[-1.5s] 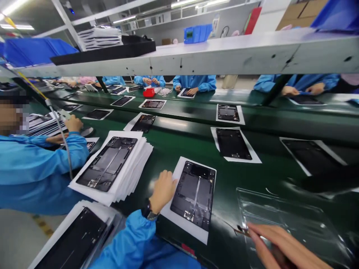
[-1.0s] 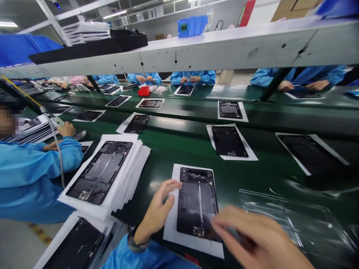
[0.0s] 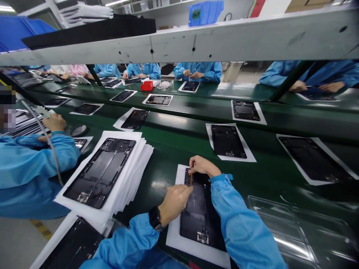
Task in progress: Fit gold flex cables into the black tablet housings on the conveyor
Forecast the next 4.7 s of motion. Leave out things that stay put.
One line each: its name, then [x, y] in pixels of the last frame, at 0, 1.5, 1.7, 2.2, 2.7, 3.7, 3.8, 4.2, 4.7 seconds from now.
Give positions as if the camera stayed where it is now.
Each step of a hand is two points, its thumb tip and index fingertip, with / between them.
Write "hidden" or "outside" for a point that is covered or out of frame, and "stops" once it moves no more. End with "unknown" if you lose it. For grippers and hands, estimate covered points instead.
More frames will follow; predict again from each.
left hand: [190, 192]/[194, 190] [191, 195]/[194, 196] [191, 195]/[194, 196] [192, 199]/[195, 194] [187, 202]/[194, 197] [183, 198]/[194, 194] [184, 199]/[194, 195] [182, 195]/[190, 181] [186, 210]/[187, 178]
right hand: [190, 173]/[191, 169] [190, 173]/[195, 167] [191, 173]/[195, 167] [197, 170]/[195, 168] [204, 193]/[206, 200] [201, 197]/[199, 195] [203, 197]/[201, 195] [195, 199]/[193, 200] [193, 199]/[190, 197]

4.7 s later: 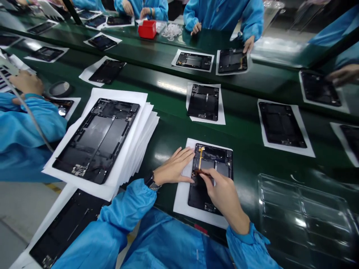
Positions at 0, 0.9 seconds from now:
right hand: [204, 174]/[200, 173] [196, 173]/[195, 175]

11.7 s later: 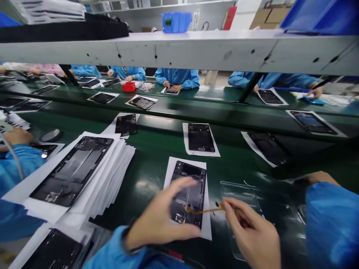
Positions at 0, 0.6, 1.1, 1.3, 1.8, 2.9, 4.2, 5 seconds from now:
gold flex cable: [205, 210] [179, 170] stops
left hand: [198, 223]/[192, 186] [171, 178]/[178, 174] [174, 176]/[180, 174] [174, 177]/[180, 175] [175, 179]/[179, 178] [176, 181]/[179, 182] [176, 189]/[180, 177] [171, 185]/[177, 173]
right hand: [225, 206]/[224, 202] [183, 163]/[181, 165] [181, 164]/[182, 160] [180, 165]/[183, 159] [181, 164]/[184, 159] [180, 164]/[186, 160] [185, 190]/[186, 191] [179, 183]/[175, 184]

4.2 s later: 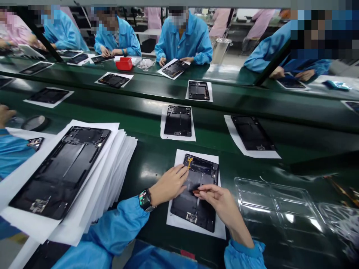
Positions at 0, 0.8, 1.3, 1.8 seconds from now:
left hand: [186, 187]/[191, 174] [181, 183]/[189, 170] [181, 192]/[184, 167] [180, 194]/[184, 168]
right hand: [201, 191]/[199, 190] [190, 181]/[185, 181] [186, 181]/[183, 179] [182, 182]/[181, 184]

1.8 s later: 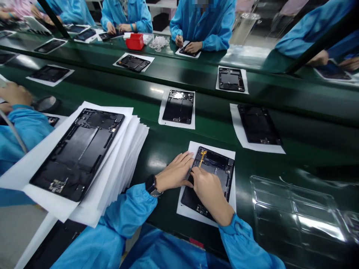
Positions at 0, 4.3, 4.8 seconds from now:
gold flex cable: [201, 159] [199, 88] [199, 88]
black tablet housing on white sheet: [259, 124] [212, 196] [209, 193]
left hand: [191, 187]/[198, 161] [213, 154]/[211, 156] [207, 152]/[204, 155]

